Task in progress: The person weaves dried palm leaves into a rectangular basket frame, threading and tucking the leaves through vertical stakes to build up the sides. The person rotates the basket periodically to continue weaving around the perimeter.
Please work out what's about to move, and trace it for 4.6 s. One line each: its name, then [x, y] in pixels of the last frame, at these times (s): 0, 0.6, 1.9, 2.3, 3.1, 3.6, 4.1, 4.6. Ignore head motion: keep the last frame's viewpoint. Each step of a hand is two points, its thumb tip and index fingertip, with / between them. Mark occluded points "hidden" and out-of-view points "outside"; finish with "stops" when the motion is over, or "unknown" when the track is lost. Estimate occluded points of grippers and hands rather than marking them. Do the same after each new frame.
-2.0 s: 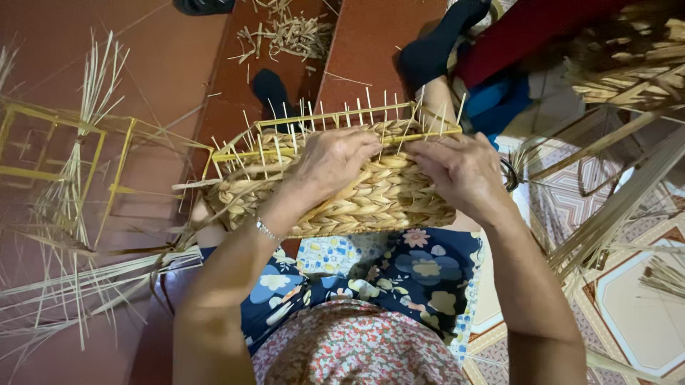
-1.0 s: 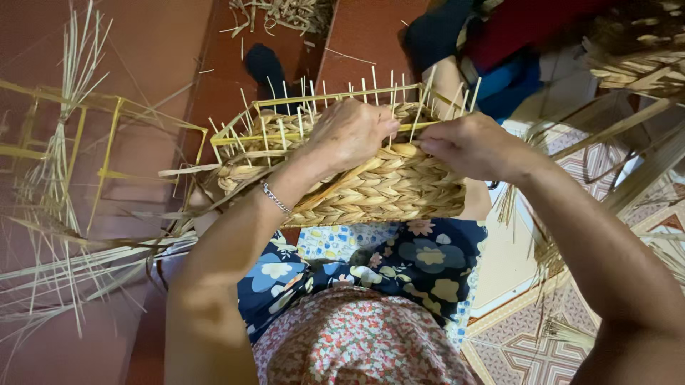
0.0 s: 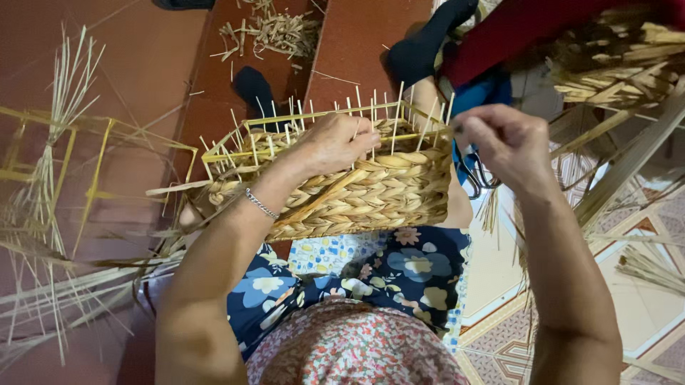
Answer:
rectangular woven basket with stakes: [334, 176] [333, 179] [325, 180] [328, 179] [330, 181] [312, 180] [322, 183] [333, 191]
dried palm leaf strip: [321, 198] [325, 198] [323, 199] [310, 207] [245, 215] [315, 232] [327, 247] [356, 250]
left hand: [376, 141]/[361, 154] [381, 133]/[374, 139] [307, 178]/[306, 165] [291, 185]/[285, 180] [143, 238]/[135, 238] [326, 210]/[326, 186] [310, 160]/[312, 148] [337, 174]/[368, 165]
right hand: [460, 124]/[451, 119] [427, 157]/[426, 152] [346, 158]/[353, 151] [350, 147]/[363, 152] [331, 186]/[329, 183] [346, 199]/[340, 193] [325, 203]/[345, 198] [345, 215]/[353, 212]

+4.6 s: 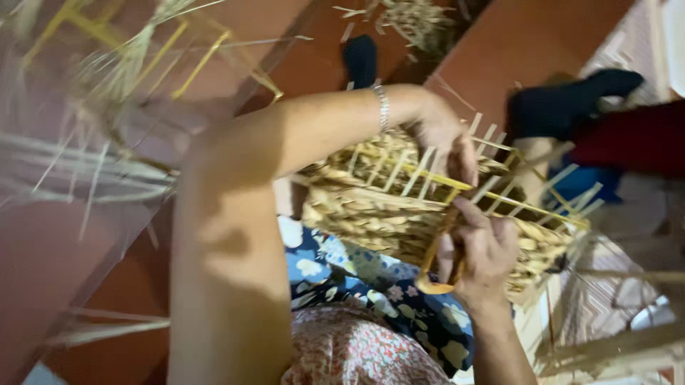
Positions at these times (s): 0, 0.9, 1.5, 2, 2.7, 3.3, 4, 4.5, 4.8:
rectangular woven basket with stakes: [433, 203] [445, 196] [436, 196] [441, 192] [436, 196] [447, 190] stops
dried palm leaf strip: [430, 267] [396, 131] [441, 187] [451, 193] [464, 153] [407, 204] [384, 193] [401, 153] [389, 126]
golden dried palm leaf strip: hidden [368, 180] [368, 188] [362, 182] [328, 173] [299, 164] [349, 151] [310, 181] [303, 206]
left hand: [439, 187]/[470, 193] [344, 82]/[353, 54] [395, 152]/[401, 160] [366, 164]/[371, 159] [483, 126]/[486, 131] [372, 217]/[365, 219] [270, 133]/[279, 104] [399, 180]/[411, 161] [424, 167]/[427, 159]
right hand: [445, 233]/[458, 235] [459, 207]/[470, 198] [457, 209]/[464, 196] [463, 220]/[470, 210] [470, 212]/[479, 202] [454, 164]/[457, 158] [427, 203]/[434, 180] [448, 177]/[453, 176] [451, 177]/[458, 176]

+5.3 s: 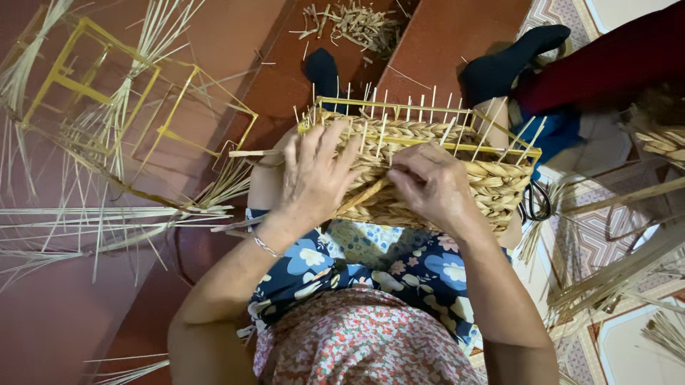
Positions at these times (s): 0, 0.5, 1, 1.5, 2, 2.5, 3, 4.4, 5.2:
rectangular woven basket with stakes: [412, 169] [418, 170] [389, 175] [397, 177] [446, 170] [410, 171] [400, 171] stops
golden dried palm leaf strip: [359, 199] [347, 205] [334, 208] [339, 210] [409, 191] [330, 210] [240, 234] [295, 189] hidden
dried palm leaf strip: hidden hidden outside outside [382, 241] [257, 184] [254, 181] [255, 174] [339, 173]
left hand: [360, 174]/[355, 148] [350, 163]/[333, 160] [327, 169]/[310, 166] [334, 172]/[319, 169] [379, 224]/[387, 212] [182, 169]/[163, 150] [371, 182]/[369, 174] [379, 156]/[376, 136] [311, 176]/[312, 168]
right hand: [394, 173]/[396, 163] [413, 154]/[423, 144] outside [660, 115]/[665, 112] [401, 252]/[398, 233] [414, 172]/[419, 154] [399, 180]/[400, 180] [393, 170]/[391, 168] [377, 158]/[381, 165]

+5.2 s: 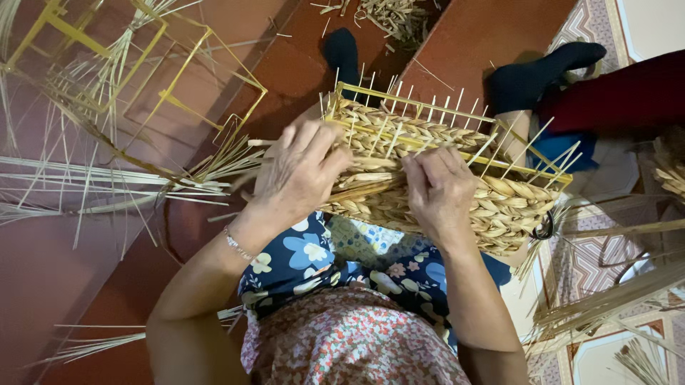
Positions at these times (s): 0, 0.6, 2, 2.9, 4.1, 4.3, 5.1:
dried palm leaf strip: [369, 166] [301, 145] hidden hidden hidden hidden hidden
left hand: [337, 166]/[339, 158] [361, 201]/[355, 161] [379, 183]/[385, 162] [325, 199]/[334, 178] [347, 164]/[340, 141] [339, 153]/[329, 148] [326, 139]/[324, 139]
right hand: [406, 156]/[411, 163] [407, 146]/[405, 140] [394, 161]/[389, 158] [392, 153]/[379, 140] [391, 158]/[382, 157] [414, 170]/[410, 158] [521, 203]/[537, 188]

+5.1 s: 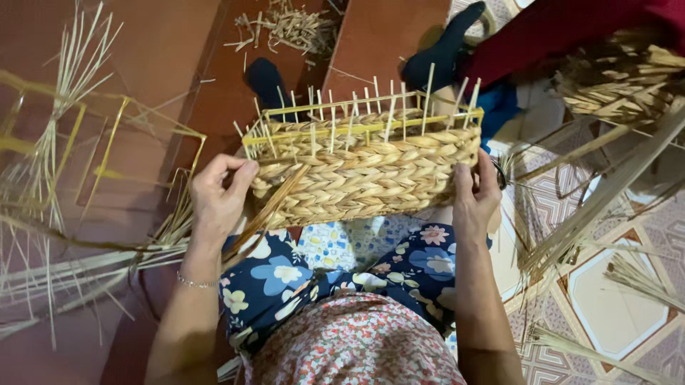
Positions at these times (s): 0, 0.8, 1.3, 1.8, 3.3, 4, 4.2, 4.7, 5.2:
rectangular woven basket with stakes: [362, 163] [348, 154] [350, 152] [354, 152] [367, 145] [341, 149] [346, 149] [350, 145] [347, 153]
long dried palm leaf strip: hidden [628, 93] [634, 78] [599, 105] [257, 238] [257, 244] [260, 244] [275, 198] [128, 225]
left hand: [252, 166]/[251, 166] [245, 173]/[244, 171] [245, 176]/[243, 175] [257, 172]/[250, 162] [44, 235]/[26, 229] [288, 169]/[284, 161] [291, 173]/[291, 164] [283, 223]/[272, 207] [241, 192]/[236, 183]
right hand: [462, 167]/[472, 148] [578, 114]/[569, 119] [591, 86]/[593, 85] [478, 159]/[472, 162] [352, 179]/[349, 164] [322, 170]/[317, 170] [320, 167]/[320, 168] [300, 141]/[298, 137] [292, 169]/[284, 162]

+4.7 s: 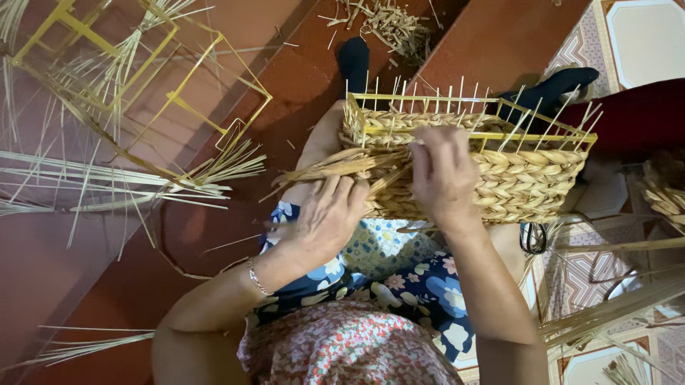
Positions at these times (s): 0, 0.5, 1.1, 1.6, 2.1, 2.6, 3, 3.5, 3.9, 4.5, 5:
rectangular woven basket with stakes: [466, 160] [466, 167] [464, 164] [462, 167] [463, 164] [458, 166] [453, 167] [451, 168] [453, 164] stops
long dried palm leaf strip: [383, 182] [260, 156] [262, 170] [355, 171] [361, 177] [339, 175] [326, 170] [294, 129] [341, 105] [374, 107] [374, 113]
left hand: [363, 207]/[360, 189] [362, 165]/[372, 155] [383, 186]/[384, 182] [348, 167]/[342, 137] [350, 176]/[341, 174] [334, 202]/[327, 192] [309, 168]/[304, 161] [336, 200]/[327, 192] [359, 202]/[360, 188] [363, 150]/[366, 146] [367, 152]/[379, 140]
right hand: [418, 139]/[420, 135] [401, 161]/[399, 152] [398, 154]/[395, 146] [385, 174]/[387, 156] [397, 144]/[401, 153] [389, 148]/[382, 147] [376, 173]/[373, 159] [376, 170]/[376, 163] [381, 155]/[387, 152] [380, 154]/[392, 139] [368, 165]/[370, 150]

